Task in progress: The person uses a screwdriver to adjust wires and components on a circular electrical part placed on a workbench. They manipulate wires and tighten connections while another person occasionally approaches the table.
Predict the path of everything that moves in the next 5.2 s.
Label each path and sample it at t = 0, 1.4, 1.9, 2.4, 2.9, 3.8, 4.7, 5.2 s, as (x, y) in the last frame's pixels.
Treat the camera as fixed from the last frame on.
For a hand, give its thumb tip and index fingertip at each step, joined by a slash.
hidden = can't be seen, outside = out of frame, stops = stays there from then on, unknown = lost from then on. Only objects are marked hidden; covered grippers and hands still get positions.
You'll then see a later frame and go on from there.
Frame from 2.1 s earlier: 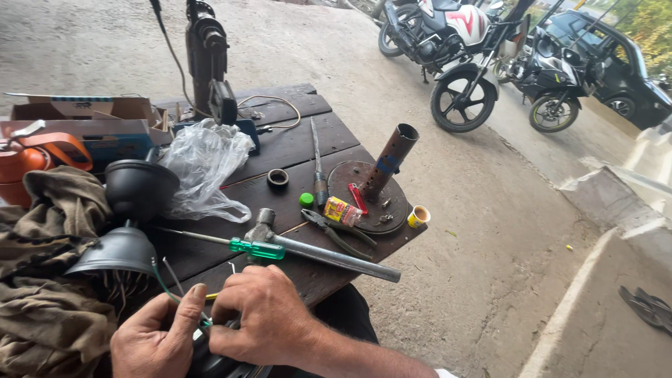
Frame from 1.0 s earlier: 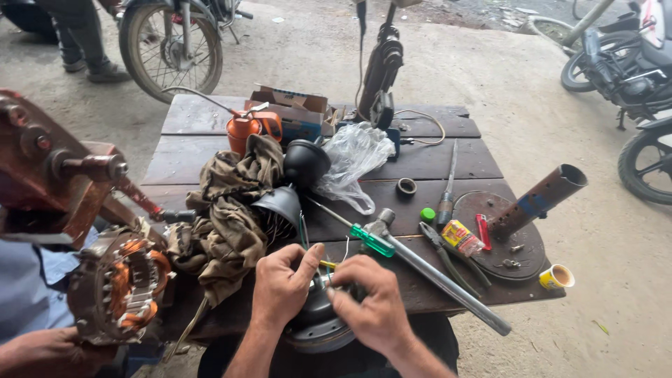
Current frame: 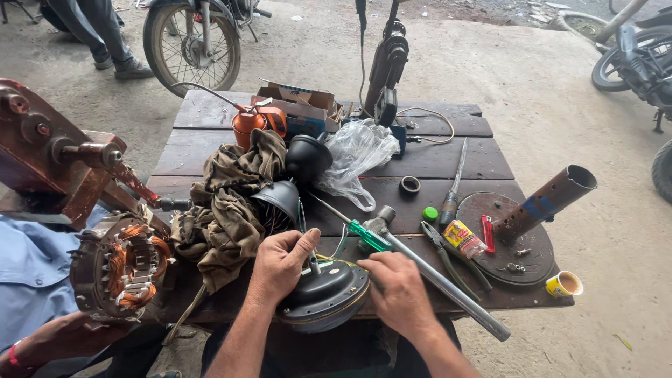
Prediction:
round black ceiling fan motor with wires: (322, 295) (305, 298) (306, 298) (304, 298) (306, 299) (304, 298) (315, 294) (314, 294)
small yellow screwdriver: (334, 260) (340, 235) (336, 234) (335, 234) (339, 234) (333, 232) (323, 260) (322, 260)
left hand: (316, 231)/(312, 260) (265, 234)/(289, 233) (279, 235)/(287, 235) (279, 233)/(288, 235) (278, 234)/(290, 236) (281, 235)/(291, 241) (291, 231)/(301, 241) (292, 231)/(301, 241)
right hand: (366, 281)/(363, 261) (329, 249)/(334, 239) (326, 249)/(330, 241) (327, 250)/(328, 240) (329, 250)/(332, 240) (323, 248)/(328, 238) (331, 268)/(326, 247) (328, 269)/(325, 249)

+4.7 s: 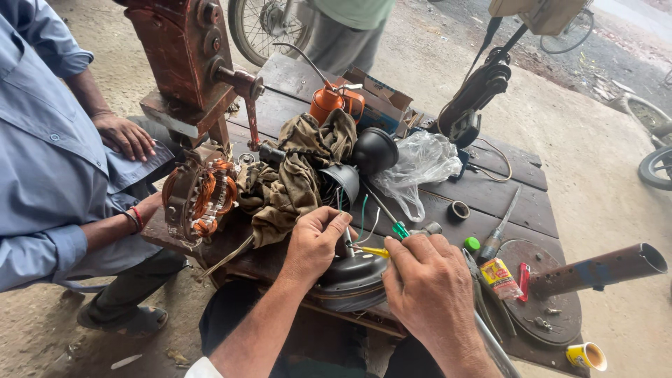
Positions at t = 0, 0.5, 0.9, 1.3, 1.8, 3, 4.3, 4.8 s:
small yellow screwdriver: (378, 252) (376, 252) (373, 249) (358, 249) (377, 250) (381, 254) (375, 244) (382, 251)
left hand: (348, 214)/(352, 228) (349, 215)/(352, 227) (348, 214)/(352, 226) (347, 215)/(350, 227) (355, 217)/(358, 227) (355, 219)/(360, 227) (363, 226)/(349, 248) (368, 225)/(347, 250)
right hand: (389, 262)/(389, 240) (384, 261)/(386, 242) (380, 260)/(386, 238) (368, 266)/(370, 253) (386, 259)/(385, 242) (385, 260)/(381, 248) (378, 251)/(379, 240) (386, 262)/(391, 252)

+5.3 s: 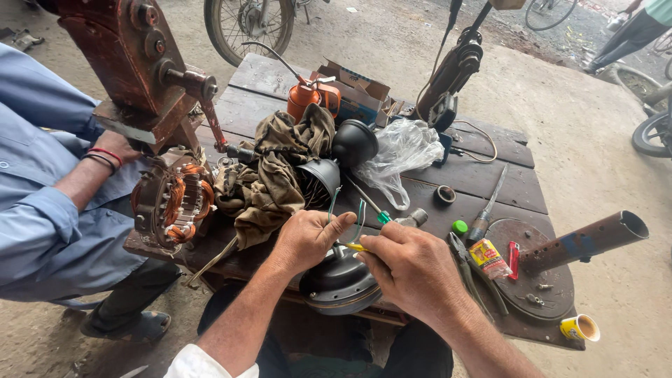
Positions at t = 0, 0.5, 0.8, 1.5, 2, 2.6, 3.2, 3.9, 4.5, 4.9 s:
round black ceiling fan motor with wires: (341, 280) (339, 279) (335, 280) (336, 280) (353, 290) (373, 296) (363, 287) stops
small yellow screwdriver: (358, 248) (357, 245) (348, 245) (352, 245) (371, 254) (397, 288) (385, 285) (388, 281) (391, 283) (385, 280)
left hand: (352, 217)/(330, 248) (345, 217)/(330, 245) (344, 216)/(328, 245) (344, 215)/(329, 246) (359, 230)/(342, 250) (403, 277)/(371, 262) (388, 267)/(374, 250) (378, 251)/(377, 243) (385, 257)/(376, 254) (378, 256)/(374, 250)
right hand: (360, 257)/(364, 245) (359, 255)/(361, 240) (356, 259)/(360, 247) (355, 256)/(359, 245) (380, 263)/(381, 248) (403, 303)/(402, 284) (381, 296)/(382, 277) (391, 296)/(394, 279) stops

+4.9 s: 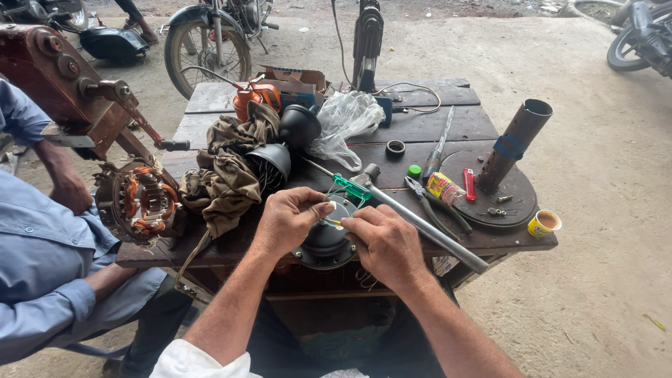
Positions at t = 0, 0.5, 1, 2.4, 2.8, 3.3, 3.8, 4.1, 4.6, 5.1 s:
small yellow screwdriver: (338, 224) (342, 231) (350, 227) (353, 235) (352, 239) (346, 236) (343, 229) (347, 229) (341, 226) (344, 232)
right hand: (346, 237)/(344, 224) (343, 241)/(346, 230) (352, 236)/(355, 224) (353, 243)/(353, 230) (352, 250)/(354, 236) (346, 246)/(347, 231) (348, 243)/(343, 226) (348, 243)/(344, 225) (350, 244)/(345, 226) (349, 238)/(348, 227)

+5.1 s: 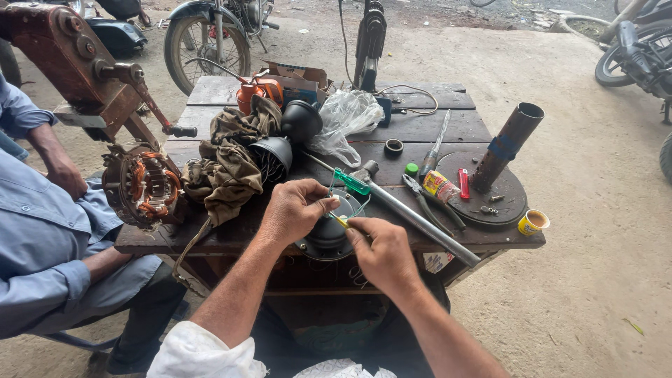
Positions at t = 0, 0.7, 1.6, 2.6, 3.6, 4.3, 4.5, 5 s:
small yellow screwdriver: (343, 224) (339, 220) (339, 233) (349, 228) (344, 218) (343, 218) (341, 220) (349, 237)
left hand: (339, 202)/(332, 199) (337, 201)/(332, 200) (338, 200)/(331, 199) (334, 193)/(329, 197) (337, 199)/(331, 198) (352, 163)/(348, 185) (349, 159)/(344, 186) (352, 158)/(348, 191)
right hand: (349, 229)/(348, 219) (346, 235)/(347, 219) (344, 244)/(340, 229) (350, 236)/(350, 225) (347, 235)/(345, 218) (345, 226)/(344, 220) (345, 226)/(342, 223) (339, 240)/(337, 229)

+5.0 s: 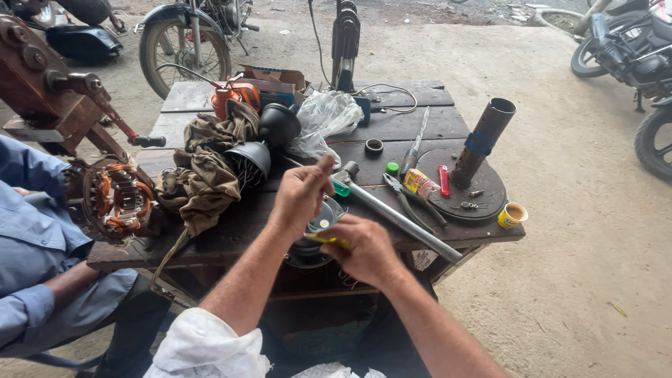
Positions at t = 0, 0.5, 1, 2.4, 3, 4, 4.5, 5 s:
small yellow screwdriver: (330, 240) (333, 233) (329, 233) (319, 233) (320, 235) (325, 232) (324, 229) (320, 225)
left hand: (328, 161)/(326, 194) (317, 171)/(328, 181) (305, 188)/(317, 187) (309, 198)/(312, 197) (308, 198)/(311, 197) (311, 196)/(315, 182) (324, 161)/(316, 193) (324, 161)/(316, 193)
right hand: (320, 244)/(317, 232) (328, 239)/(329, 229) (325, 239)/(328, 229) (324, 250)/(325, 227) (317, 247)/(315, 224) (320, 238)/(315, 222) (324, 239)/(318, 224) (327, 230)/(318, 226)

